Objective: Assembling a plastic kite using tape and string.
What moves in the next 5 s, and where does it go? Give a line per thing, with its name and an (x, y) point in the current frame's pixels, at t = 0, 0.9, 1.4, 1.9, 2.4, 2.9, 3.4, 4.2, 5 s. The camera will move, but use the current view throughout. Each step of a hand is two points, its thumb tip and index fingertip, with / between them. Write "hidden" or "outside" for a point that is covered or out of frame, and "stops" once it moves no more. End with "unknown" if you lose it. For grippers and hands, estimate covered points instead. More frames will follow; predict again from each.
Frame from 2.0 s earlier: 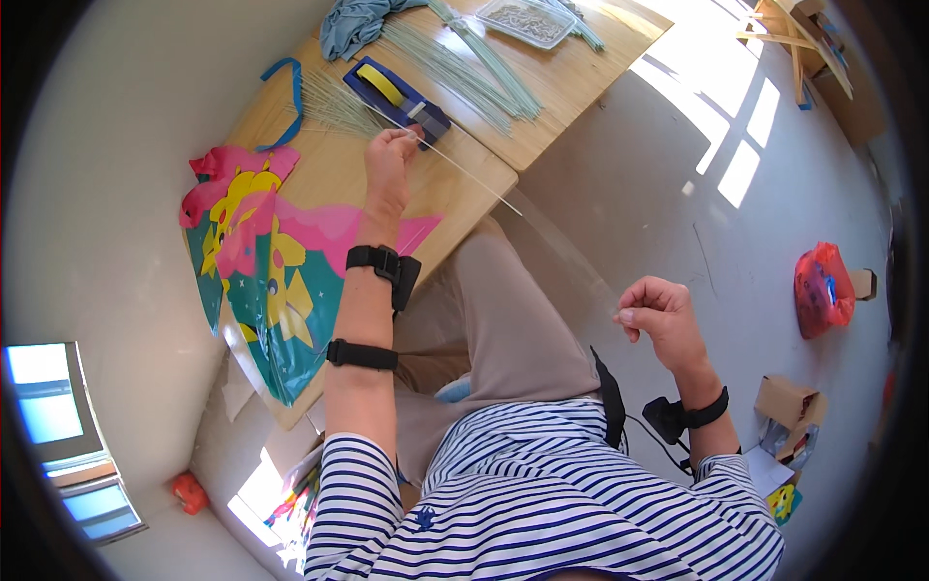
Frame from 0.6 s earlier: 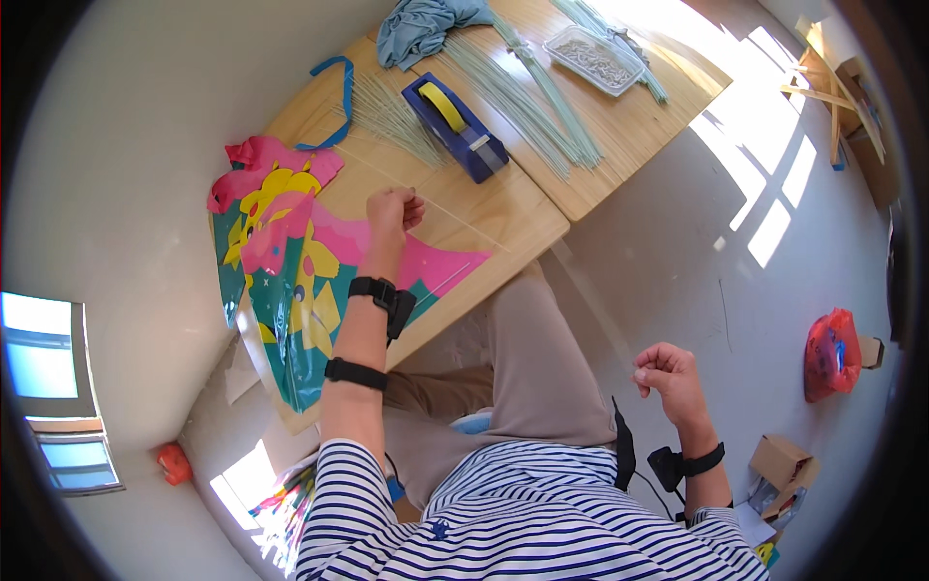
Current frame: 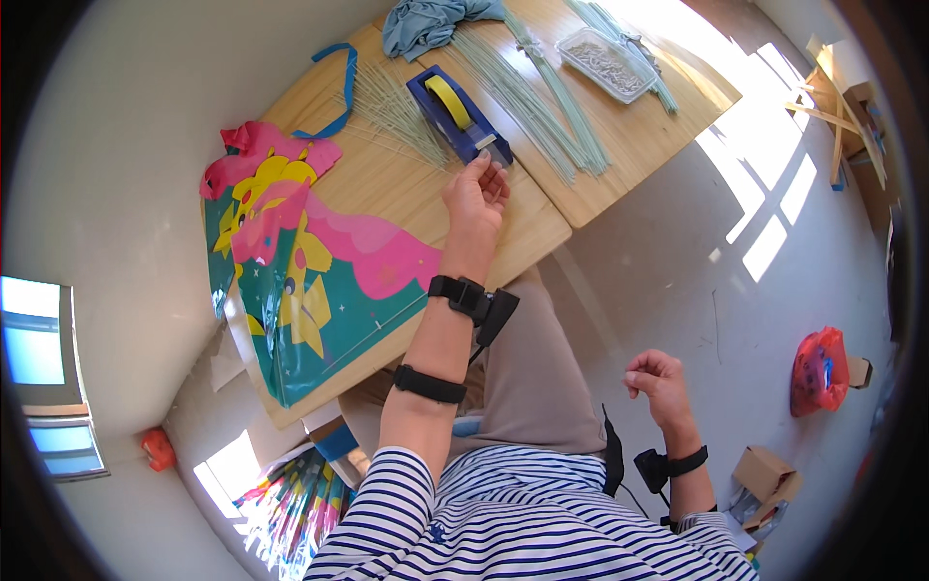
long strip of clear tape: (572, 276) (575, 283) (582, 281) (486, 334) (437, 387) (430, 392) (436, 390) (401, 377) (349, 372)
left hand: (486, 156)/(484, 160) (488, 154)/(480, 155) (505, 161)/(500, 151) (325, 311)/(315, 281) (254, 417)/(256, 407) (259, 423)/(246, 388) (263, 409)/(270, 410) (273, 389)/(263, 385) (258, 397)/(256, 394)
right hand: (631, 377)/(632, 372) (625, 371)/(625, 368) (640, 370)/(640, 369) (611, 365)/(610, 364) (592, 373)/(589, 372) (588, 378)/(584, 377) (593, 378)/(588, 376) (581, 348)/(580, 349) (502, 303)/(507, 304)

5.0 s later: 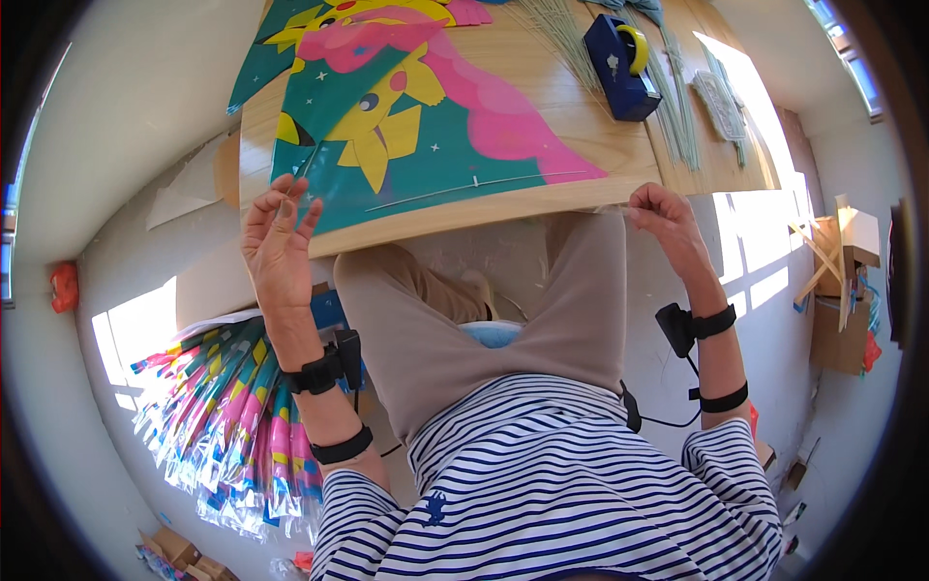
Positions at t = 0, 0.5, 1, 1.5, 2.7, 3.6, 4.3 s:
long strip of clear tape: (464, 205) (462, 180) (469, 181) (473, 180) (351, 198) (344, 214) (344, 215)
left hand: (285, 200)/(282, 196) (307, 210)/(297, 202) (335, 218)/(323, 206) (334, 216)/(321, 203) (203, 262)/(189, 252) (203, 276)/(189, 266) (203, 278)/(189, 269)
right hand: (634, 211)/(636, 214) (602, 163)/(604, 161) (601, 161)/(604, 162) (601, 164)/(603, 162) (477, 148)/(478, 145) (467, 162)/(467, 160) (465, 163)/(466, 160)

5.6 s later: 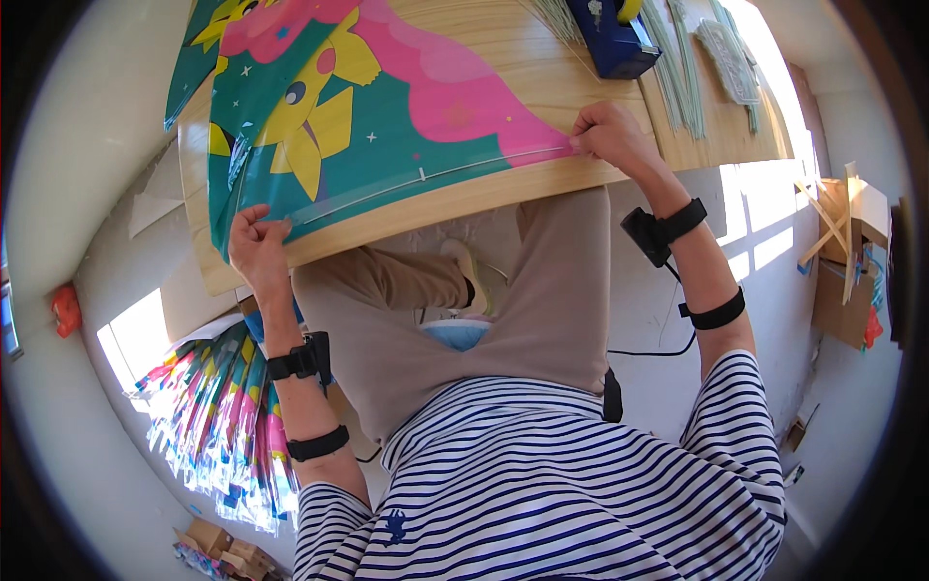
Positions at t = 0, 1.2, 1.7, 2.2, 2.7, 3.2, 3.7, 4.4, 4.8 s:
right hand: (577, 141)/(580, 140) (574, 141)/(578, 138) (577, 141)/(579, 139) (573, 144)/(576, 141) (567, 142)/(572, 139) (568, 138)/(574, 134) (588, 136)/(594, 133) (325, 213)/(323, 205) (346, 210)/(340, 204)

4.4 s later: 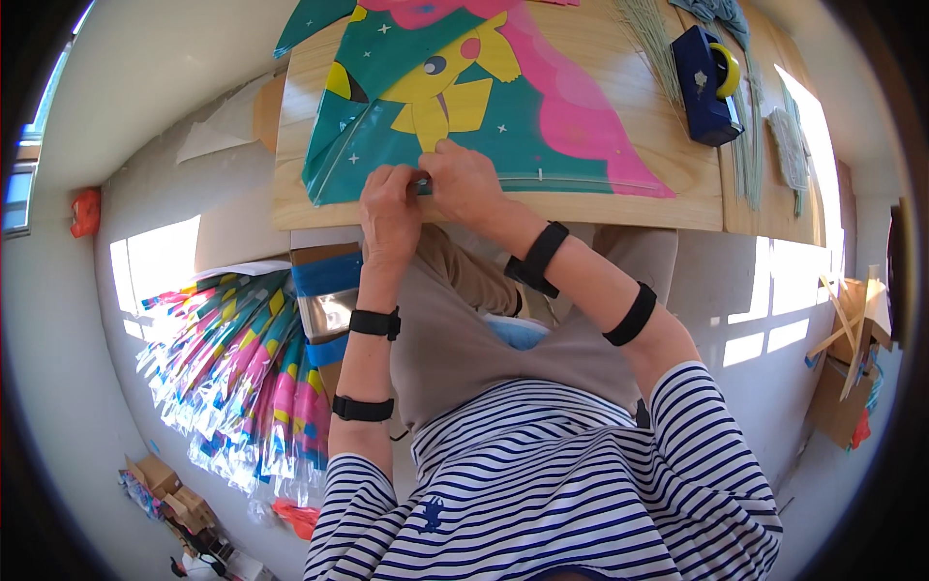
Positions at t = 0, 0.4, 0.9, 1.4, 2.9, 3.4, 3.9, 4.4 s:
left hand: (408, 184)/(413, 180) (412, 184)/(413, 183) (407, 183)/(408, 179) (409, 186)/(408, 180) (394, 203)/(395, 199) (424, 227)/(423, 222) (427, 234)/(425, 228) (439, 232)/(438, 226)
right hand: (433, 183)/(433, 175) (452, 187)/(449, 180) (487, 177)/(480, 172) (535, 181)/(532, 178) (729, 111)/(728, 119) (733, 122)/(730, 122) (723, 148)/(719, 143) (723, 139)/(719, 140)

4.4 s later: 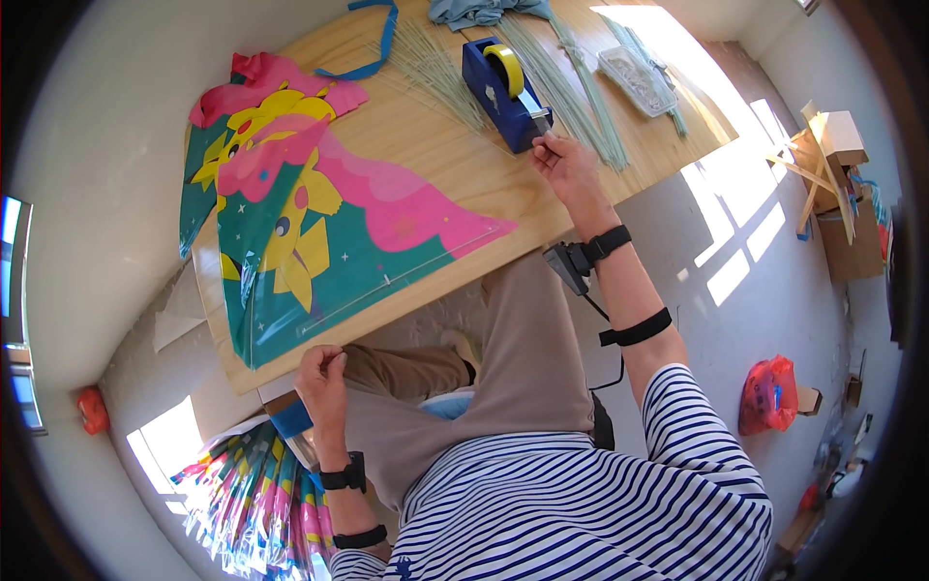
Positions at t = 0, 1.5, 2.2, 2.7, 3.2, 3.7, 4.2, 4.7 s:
short piece of clear tape: (541, 126) (388, 271) (405, 273) (403, 275) (402, 273) (403, 273) (402, 273) hidden
left hand: (340, 357)/(337, 353) (438, 348)/(432, 332) (436, 329)/(430, 317) (436, 327)/(429, 315) (438, 325)/(427, 309) (434, 322)/(429, 309) (438, 326)/(427, 309) (436, 330)/(423, 312)
right hand: (548, 130)/(547, 133) (395, 258)/(395, 258) (400, 259)/(400, 258) (403, 257)/(402, 256) (404, 253)/(397, 246) (407, 263)/(408, 248) (438, 182)/(450, 171) (536, 98)/(542, 104)

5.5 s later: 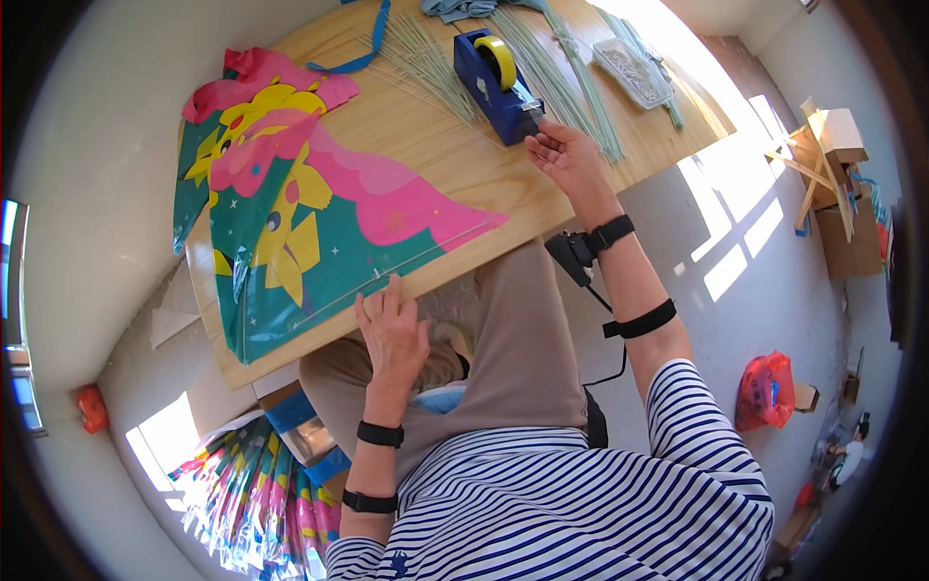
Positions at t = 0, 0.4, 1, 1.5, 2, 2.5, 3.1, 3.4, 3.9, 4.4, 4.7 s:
short piece of clear tape: (534, 119) (541, 115) (542, 115) (549, 144) (382, 269) (380, 275) (385, 275) (381, 276) (370, 262) (385, 269) (387, 269)
left hand: (424, 326)/(413, 311) (425, 327)/(415, 313) (426, 326)/(416, 312) (428, 333)/(419, 319) (421, 349)/(408, 333) (415, 341)/(400, 331) (415, 331)/(401, 320) (412, 326)/(400, 316) (413, 323)/(401, 313) (406, 321)/(402, 314) (406, 321)/(403, 314)
right hand: (549, 122)/(545, 125) (545, 119)/(540, 123) (549, 114)/(545, 125) (546, 132)/(547, 137) (384, 257)/(388, 251) (381, 264)/(384, 260) (385, 263)/(385, 262) (384, 261)/(385, 258) (358, 233)/(361, 217) (391, 252)/(388, 247) (390, 255)/(389, 248)

